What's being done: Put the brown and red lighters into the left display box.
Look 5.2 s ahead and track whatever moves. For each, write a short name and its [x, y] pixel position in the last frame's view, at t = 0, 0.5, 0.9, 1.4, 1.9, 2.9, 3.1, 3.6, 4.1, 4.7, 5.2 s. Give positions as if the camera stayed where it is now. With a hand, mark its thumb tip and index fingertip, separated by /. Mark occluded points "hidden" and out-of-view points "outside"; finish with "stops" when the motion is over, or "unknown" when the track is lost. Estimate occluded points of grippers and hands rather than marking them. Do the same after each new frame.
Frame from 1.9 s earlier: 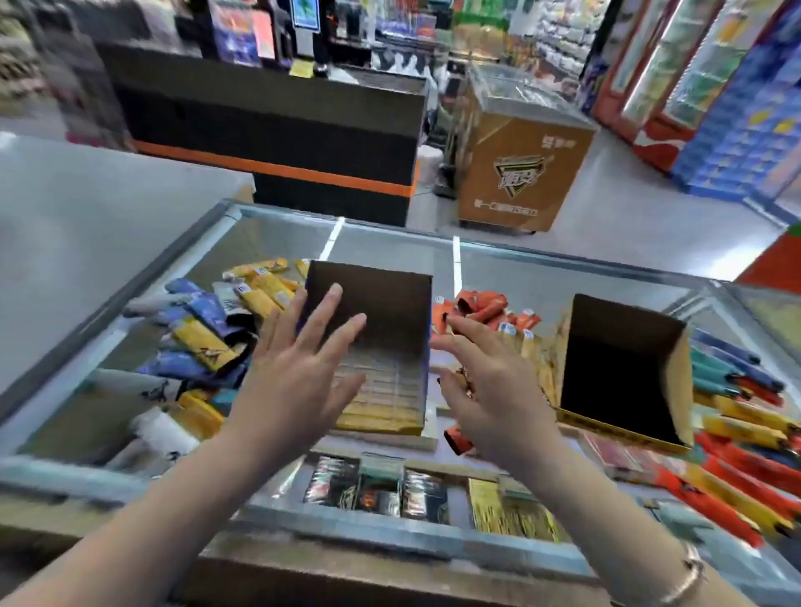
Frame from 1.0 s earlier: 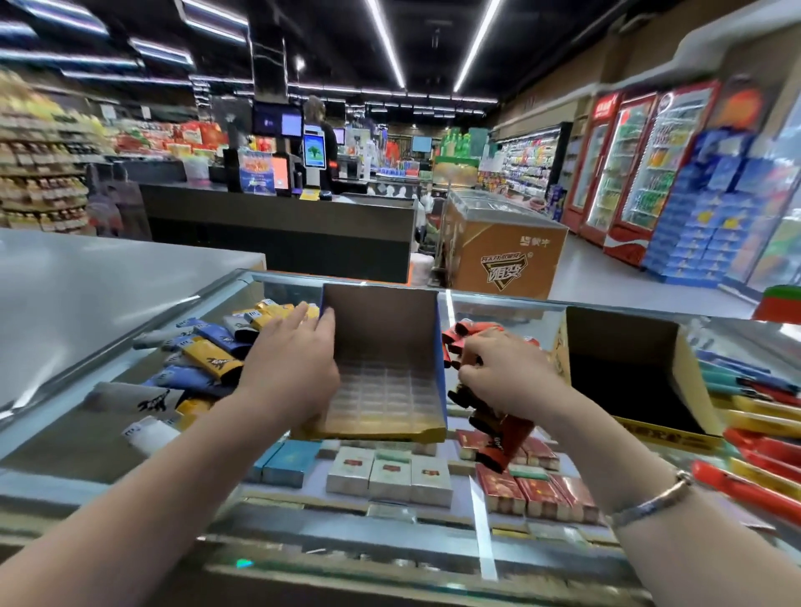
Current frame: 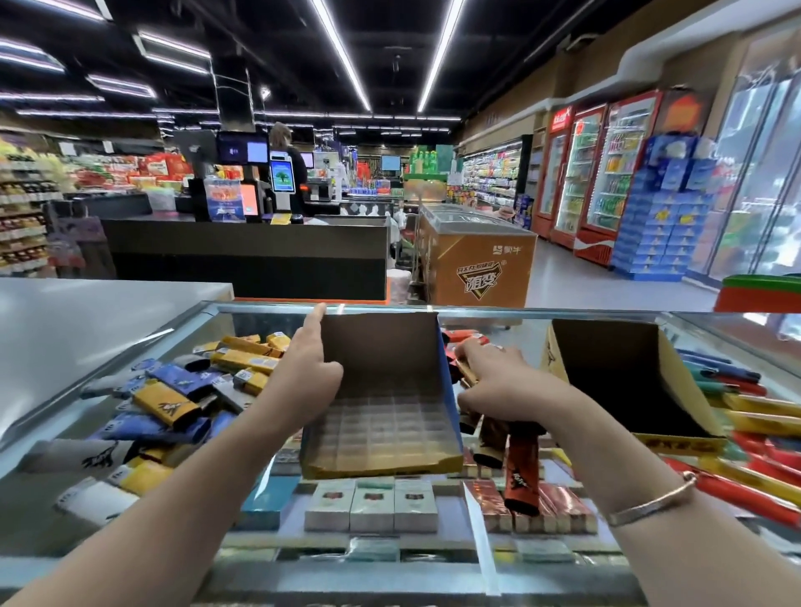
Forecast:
blue and yellow slotted display box: [382, 394] [384, 401] [389, 413] [389, 413] [389, 413] [387, 410] [381, 416] stops
brown lighter: hidden hidden [465, 357] [394, 360] [423, 344] [427, 333] [426, 343] [426, 343] [426, 343] hidden hidden
brown lighter: hidden hidden [498, 339] [479, 330] [488, 356] [471, 360] [476, 338] [439, 339] [419, 364] [427, 362] [429, 370]
brown lighter: hidden hidden hidden hidden hidden hidden hidden [469, 391] [485, 349] stops
left hand: [333, 366]/[323, 299] [345, 355]/[332, 299] [384, 333]/[375, 302] [419, 372]/[409, 318] [431, 338]/[436, 330] [408, 341]/[435, 297] [419, 343]/[431, 298] [425, 323]/[428, 313] [422, 342]/[430, 327] [427, 343]/[439, 322] [430, 341]/[443, 333]
right hand: [462, 394]/[455, 358] [475, 393]/[453, 347] [466, 334]/[474, 284] [451, 334]/[455, 277] [464, 341]/[457, 309] [445, 354]/[441, 306] [446, 336]/[454, 276] [425, 375]/[411, 314] [453, 341]/[463, 305] [459, 317]/[459, 319] [458, 316]/[457, 317]

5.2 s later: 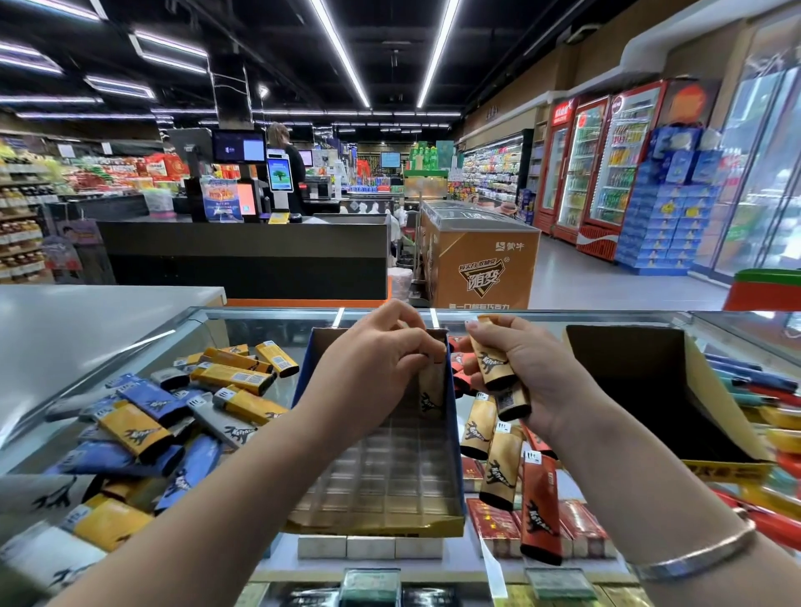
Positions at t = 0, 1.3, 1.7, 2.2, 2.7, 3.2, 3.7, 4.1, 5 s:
blue and yellow slotted display box: [379, 444] [379, 444] [379, 444] [379, 444] [379, 444] [379, 444] [364, 437] [371, 452] [369, 445]
brown lighter: [431, 386] [441, 368] hidden hidden hidden hidden hidden hidden hidden
brown lighter: [493, 357] [424, 371] [431, 382] [433, 389] [431, 393] [431, 393] [431, 393] hidden hidden
brown lighter: [511, 395] [516, 398] [511, 407] [509, 408] [476, 367] [454, 352] [402, 350] [423, 393] [432, 398]
left hand: [432, 354]/[446, 344] [418, 340]/[422, 331] [428, 359]/[440, 340] [434, 362]/[455, 351] [468, 364]/[469, 365] [477, 369]/[474, 350] [418, 340]/[402, 314] [432, 374]/[436, 349] [428, 376]/[430, 316]
right hand: [463, 325]/[461, 325] [461, 347]/[447, 333] [453, 354]/[434, 340] [451, 352]/[435, 340] [516, 258]/[434, 286] [508, 271]/[436, 257] [426, 389]/[422, 343] [437, 397]/[421, 346] [498, 352]/[486, 327]

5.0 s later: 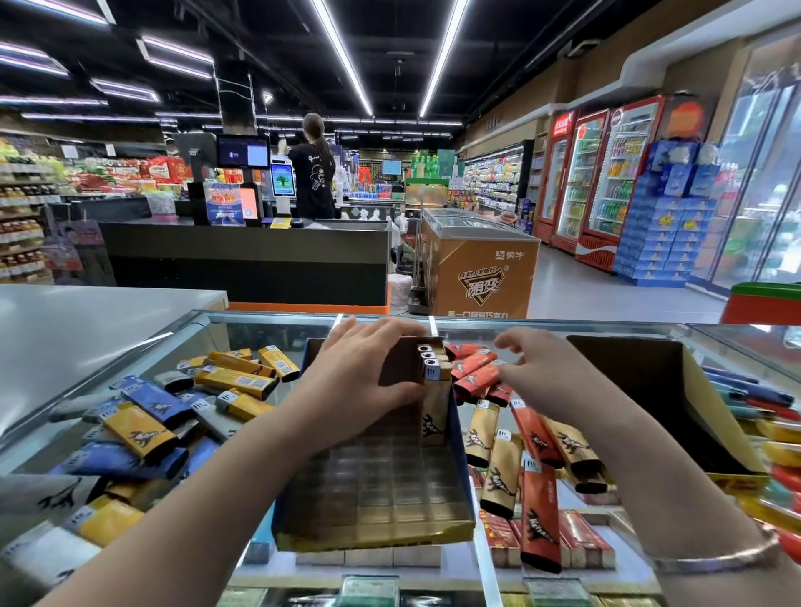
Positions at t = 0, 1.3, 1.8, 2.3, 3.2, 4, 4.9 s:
brown lighter: [481, 433] [481, 433] [481, 433] [474, 436] [471, 346] [435, 405] [436, 408]
red lighter: [534, 432] hidden [526, 419] [522, 405] [511, 372] [508, 408] [506, 404]
brown lighter: [572, 444] hidden [564, 443] [554, 426] [530, 385] [526, 434] [522, 434]
left hand: [430, 384]/[433, 324] [374, 355]/[400, 316] [377, 354]/[402, 316] [376, 354]/[401, 314] [460, 344]/[458, 308] [445, 395]/[446, 373] [431, 390]/[440, 368]
right hand: [500, 361]/[487, 336] [502, 422]/[503, 402] [487, 399]/[479, 374] [447, 411]/[476, 384] [471, 318]/[481, 305] [464, 366]/[460, 345] [463, 366]/[461, 349]

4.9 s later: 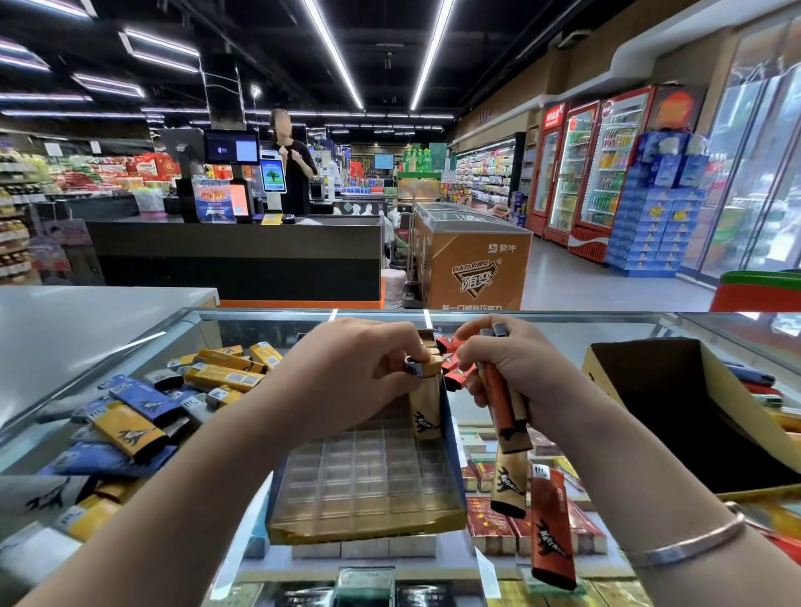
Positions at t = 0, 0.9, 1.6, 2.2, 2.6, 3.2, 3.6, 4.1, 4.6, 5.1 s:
red lighter: [497, 394] [498, 392] [461, 373] [386, 352] [392, 366] [392, 369] [391, 372] [388, 375] hidden hidden
brown lighter: [513, 423] [514, 421] [487, 412] [500, 433] [500, 432] [479, 397] [452, 355] [385, 308] [382, 365] [389, 377]
brown lighter: [513, 386] [515, 383] [502, 388] [492, 392] [493, 391] [502, 381] [501, 353] [512, 359] [498, 380] [497, 382]
left hand: [421, 382]/[430, 360] [443, 376]/[448, 352] [467, 360]/[458, 315] [395, 349]/[407, 313] [389, 350]/[407, 338] [383, 348]/[408, 320] [455, 349]/[458, 338] [394, 315]/[384, 289] [395, 349]/[403, 328] [400, 357]/[402, 345]
right hand: [454, 357]/[452, 341] [445, 342]/[450, 336] [451, 287]/[443, 327] [434, 349]/[428, 342] [434, 348]/[427, 346] [466, 344]/[458, 337] [469, 333]/[471, 288] [478, 320]/[477, 301] [457, 352]/[453, 337] [456, 353]/[450, 339]

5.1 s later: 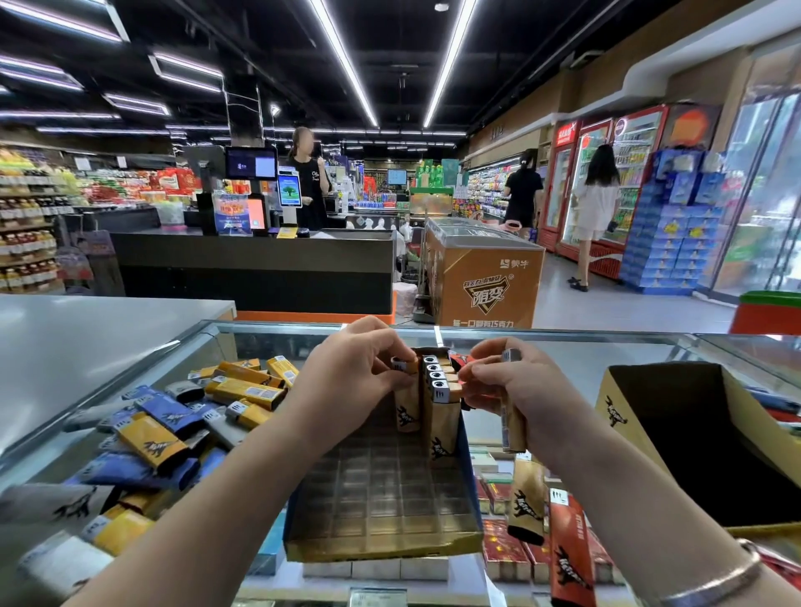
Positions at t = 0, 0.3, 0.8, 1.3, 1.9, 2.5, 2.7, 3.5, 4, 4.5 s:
brown lighter: [513, 403] [513, 404] [491, 365] [442, 341] [407, 389] [409, 404] stops
brown lighter: [527, 498] [527, 498] [527, 498] [527, 498] [527, 498] [527, 498] [527, 498] [560, 462] hidden hidden
red lighter: [571, 551] [571, 551] [571, 551] [571, 551] [571, 551] [571, 551] [571, 551] [571, 551] [616, 551] [530, 416]
left hand: [416, 376]/[419, 363] [415, 377]/[421, 356] [462, 359]/[453, 342] [459, 350]/[453, 345] [414, 379]/[408, 351] [416, 391]/[416, 371] [417, 388]/[421, 370] [409, 381]/[426, 361] stops
right hand: [472, 372]/[465, 359] [469, 364]/[465, 358] [518, 301]/[499, 331] [468, 309]/[429, 305] [434, 373]/[429, 356] [437, 374]/[430, 356] [439, 373]/[428, 359] [489, 418]/[496, 422] [536, 493]/[546, 472] [531, 375]/[534, 377]

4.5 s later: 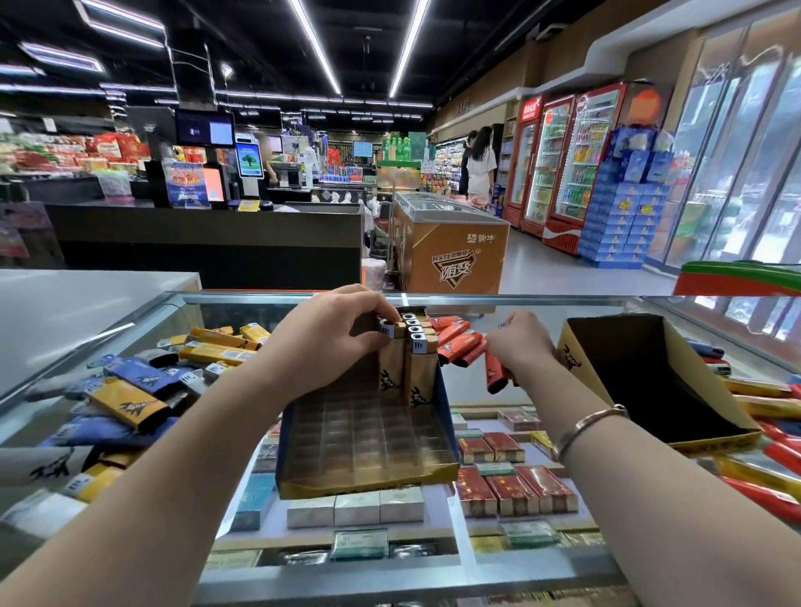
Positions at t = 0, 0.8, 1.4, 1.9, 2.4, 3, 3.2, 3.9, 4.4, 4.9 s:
brown lighter: hidden hidden [474, 255] [482, 349] [477, 355] stops
red lighter: [497, 369] [512, 386] [455, 274] [465, 309] [455, 313] stops
red lighter: [473, 350] [466, 346] [393, 315] [371, 338] [378, 363] [356, 334] [361, 338] [358, 345] [366, 352] [366, 352]
left hand: [389, 338]/[401, 318] [392, 337]/[404, 318] [420, 306]/[422, 290] [387, 326]/[390, 299] [367, 366]/[382, 347] [362, 330]/[367, 313] [365, 326]/[375, 314] [363, 323]/[376, 316] [397, 327]/[397, 317] [402, 322]/[399, 300]
right hand: [498, 333]/[501, 335] [475, 357]/[473, 339] [410, 265]/[431, 251] [428, 304]/[437, 283] [417, 310]/[426, 285] [418, 314]/[425, 294] stops

